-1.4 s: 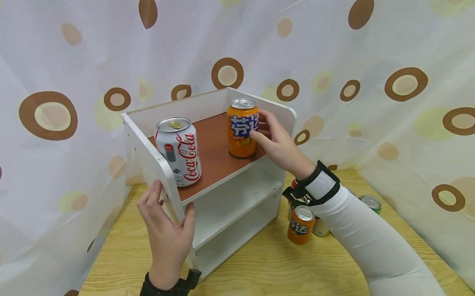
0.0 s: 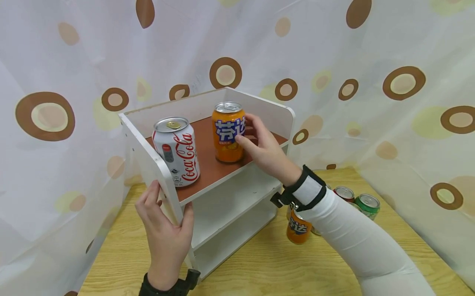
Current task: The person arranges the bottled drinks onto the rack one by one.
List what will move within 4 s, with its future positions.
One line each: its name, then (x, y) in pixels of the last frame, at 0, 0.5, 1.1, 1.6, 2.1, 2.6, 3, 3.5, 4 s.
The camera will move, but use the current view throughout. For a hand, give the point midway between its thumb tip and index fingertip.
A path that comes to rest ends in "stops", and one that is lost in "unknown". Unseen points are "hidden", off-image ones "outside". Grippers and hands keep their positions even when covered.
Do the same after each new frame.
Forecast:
orange Fanta can: (229, 132) (222, 136) (214, 139) (210, 141) stops
right hand: (244, 127) (237, 130) (229, 133) (225, 135) (232, 135) (274, 146) (298, 162) (306, 189) (307, 202)

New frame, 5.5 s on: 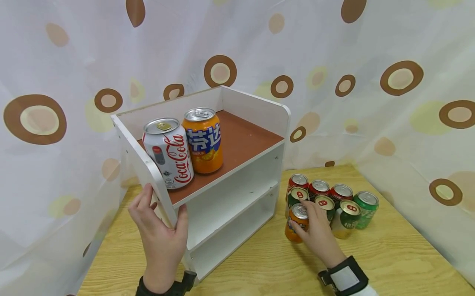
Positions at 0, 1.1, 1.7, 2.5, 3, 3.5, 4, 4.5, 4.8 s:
orange Fanta can: (297, 224) (297, 223) (297, 223) (297, 223) (299, 221) (307, 209) (310, 195) (309, 183) (310, 175)
right hand: (299, 209) (298, 211) (298, 211) (301, 213) (303, 211) (309, 197) (310, 182) (310, 168) (311, 160)

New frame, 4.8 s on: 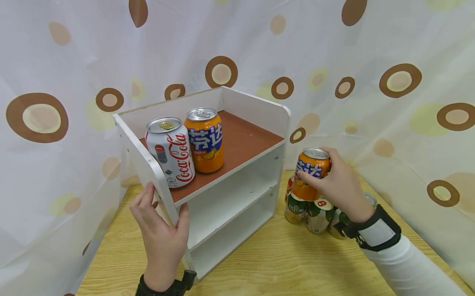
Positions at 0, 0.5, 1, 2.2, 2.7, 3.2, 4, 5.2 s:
orange Fanta can: (310, 174) (309, 158) (304, 146) (276, 130) (264, 123) (253, 125) (249, 124) (248, 123)
right hand: (310, 160) (308, 145) (303, 132) (276, 118) (265, 112) (253, 112) (250, 112) (255, 115)

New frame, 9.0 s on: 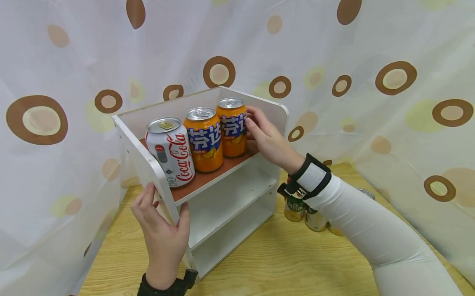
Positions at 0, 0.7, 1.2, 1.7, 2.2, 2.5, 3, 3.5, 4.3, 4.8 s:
green and gold can: (335, 229) (335, 229) (335, 229) (335, 229) (335, 229) (335, 229) (335, 229) (344, 211) stops
right hand: (248, 115) (248, 117) (279, 123) (320, 141) (342, 170) (346, 182) (343, 194) (344, 199) (343, 204) (343, 205)

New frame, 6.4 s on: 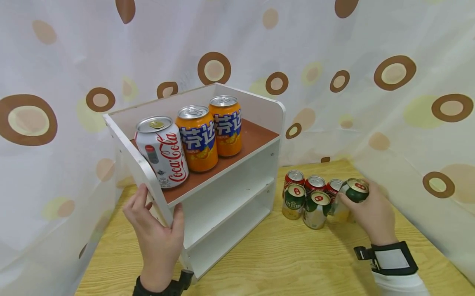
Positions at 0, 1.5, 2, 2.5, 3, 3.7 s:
green and gold can: (348, 200) (325, 143) (311, 127) (293, 118) (277, 118) (266, 118)
right hand: (351, 185) (327, 128) (312, 110) (291, 101) (277, 101) (268, 103)

